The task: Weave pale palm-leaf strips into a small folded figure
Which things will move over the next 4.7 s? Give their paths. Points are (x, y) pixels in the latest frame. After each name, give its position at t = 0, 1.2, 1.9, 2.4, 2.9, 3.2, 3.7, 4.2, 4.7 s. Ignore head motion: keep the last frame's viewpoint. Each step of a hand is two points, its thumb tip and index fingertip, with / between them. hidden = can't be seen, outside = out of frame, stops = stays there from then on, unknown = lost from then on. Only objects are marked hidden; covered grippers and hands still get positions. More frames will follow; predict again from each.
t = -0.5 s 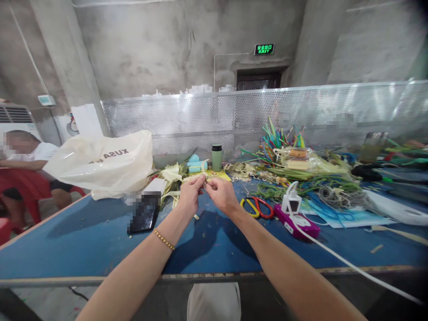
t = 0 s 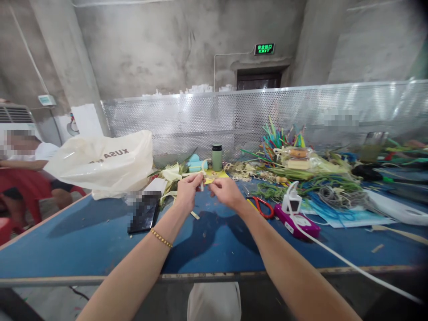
pale woven palm-leaf strips: (203, 179) (214, 188) (212, 191) (212, 192) (211, 194) (211, 193) stops
left hand: (205, 174)/(205, 179) (217, 189)/(212, 197) (218, 196)/(210, 201) (215, 200)/(210, 203) (216, 200)/(209, 204) (216, 200)/(209, 203) (210, 192)/(205, 195) (212, 195)/(210, 198) (210, 199)/(209, 200)
right hand: (211, 186)/(212, 194) (216, 176)/(215, 180) (215, 189)/(213, 190) (214, 189)/(215, 191) (210, 191)/(217, 193) (211, 189)/(217, 192) (207, 186)/(212, 192) (209, 192)/(213, 192) (208, 187)/(215, 192)

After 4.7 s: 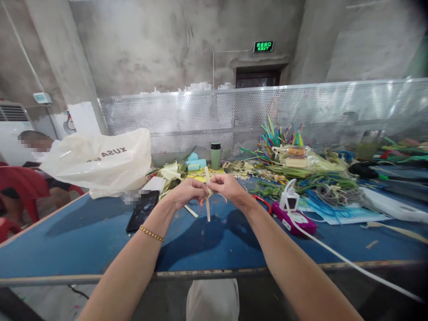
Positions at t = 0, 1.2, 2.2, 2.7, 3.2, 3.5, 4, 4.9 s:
pale woven palm-leaf strips: (208, 188) (206, 183) stops
left hand: (208, 197)/(208, 198) (211, 184)/(207, 189) (211, 181)/(208, 187) (211, 180)/(207, 186) (212, 180)/(209, 187) (211, 179)/(207, 187) (212, 180)/(210, 187) (208, 193)/(215, 186)
right hand: (207, 185)/(214, 190) (211, 181)/(217, 186) (211, 176)/(213, 183) (213, 171)/(216, 177) (214, 172)/(219, 178) (213, 171)/(214, 178) (210, 178)/(212, 180) (208, 180)/(214, 184)

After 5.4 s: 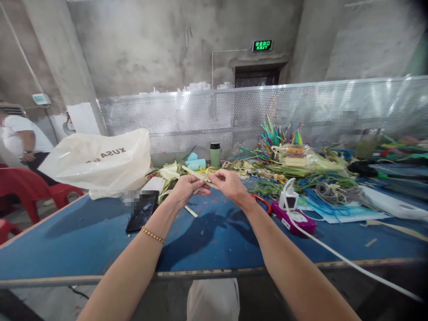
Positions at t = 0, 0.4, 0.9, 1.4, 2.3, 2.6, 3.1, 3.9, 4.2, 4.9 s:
left hand: (209, 182)/(207, 186) (207, 185)/(207, 185) (204, 185)/(204, 184) (203, 184)/(205, 183) (212, 182)/(209, 188) (211, 182)/(208, 188) (215, 191)/(210, 197) (214, 187)/(210, 193) (198, 176)/(201, 177) (208, 175)/(209, 177)
right hand: (209, 178)/(212, 182) (208, 182)/(209, 186) (209, 182)/(207, 184) (210, 179)/(209, 183) (210, 174)/(217, 182) (210, 172)/(216, 182) (209, 181)/(211, 186) (214, 175)/(213, 181) (216, 171)/(213, 176) (206, 184)/(208, 192)

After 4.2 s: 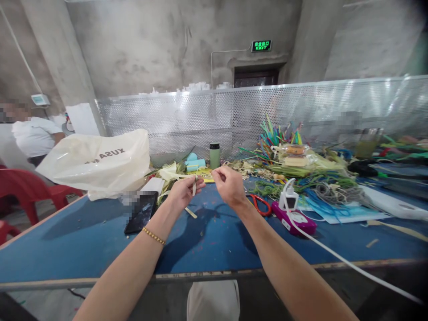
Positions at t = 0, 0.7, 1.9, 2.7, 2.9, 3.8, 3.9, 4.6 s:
pale woven palm-leaf strips: (198, 181) (204, 179) (200, 181) (202, 178) (202, 179) (202, 177) (203, 178) (206, 179)
left hand: (197, 177)/(200, 178) (208, 176)/(209, 178) (200, 174)/(202, 176) (206, 174)/(206, 182) (205, 174)/(204, 183) (206, 173)/(207, 180) (207, 174)/(210, 180) (212, 179)/(214, 184)
right hand: (215, 172)/(213, 177) (205, 185)/(207, 193) (204, 189)/(205, 196) (208, 180)/(210, 183) (207, 180)/(207, 185) (210, 175)/(212, 179) (209, 174)/(211, 180) (212, 173)/(211, 174)

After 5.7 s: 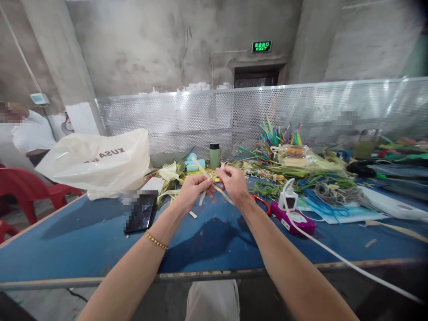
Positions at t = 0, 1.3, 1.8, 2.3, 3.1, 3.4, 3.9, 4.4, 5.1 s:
left hand: (215, 181)/(215, 188) (213, 185)/(212, 186) (216, 191)/(209, 194) (210, 182)/(207, 186) (211, 183)/(203, 188) (211, 183)/(203, 188) (208, 183)/(206, 187) (206, 180)/(206, 182) (208, 182)/(205, 184)
right hand: (216, 169)/(222, 179) (210, 177)/(215, 184) (210, 180)/(217, 186) (209, 176)/(212, 187) (210, 182)/(214, 188) (210, 182)/(214, 187) (211, 179)/(213, 182) (207, 183)/(209, 188) (207, 182)/(206, 187)

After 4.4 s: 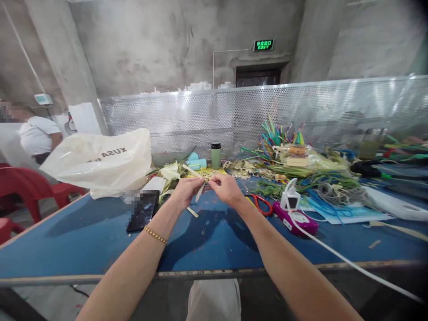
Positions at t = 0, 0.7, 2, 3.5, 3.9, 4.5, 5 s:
left hand: (208, 180)/(207, 182) (209, 182)/(207, 183) (207, 177)/(206, 176) (210, 178)/(210, 177) (214, 179)/(214, 184) (218, 181)/(217, 188) (214, 177)/(217, 186)
right hand: (208, 182)/(210, 188) (209, 182)/(207, 186) (205, 184)/(208, 192) (218, 168)/(220, 177) (210, 173)/(213, 179) (211, 175)/(216, 181) (211, 173)/(216, 182)

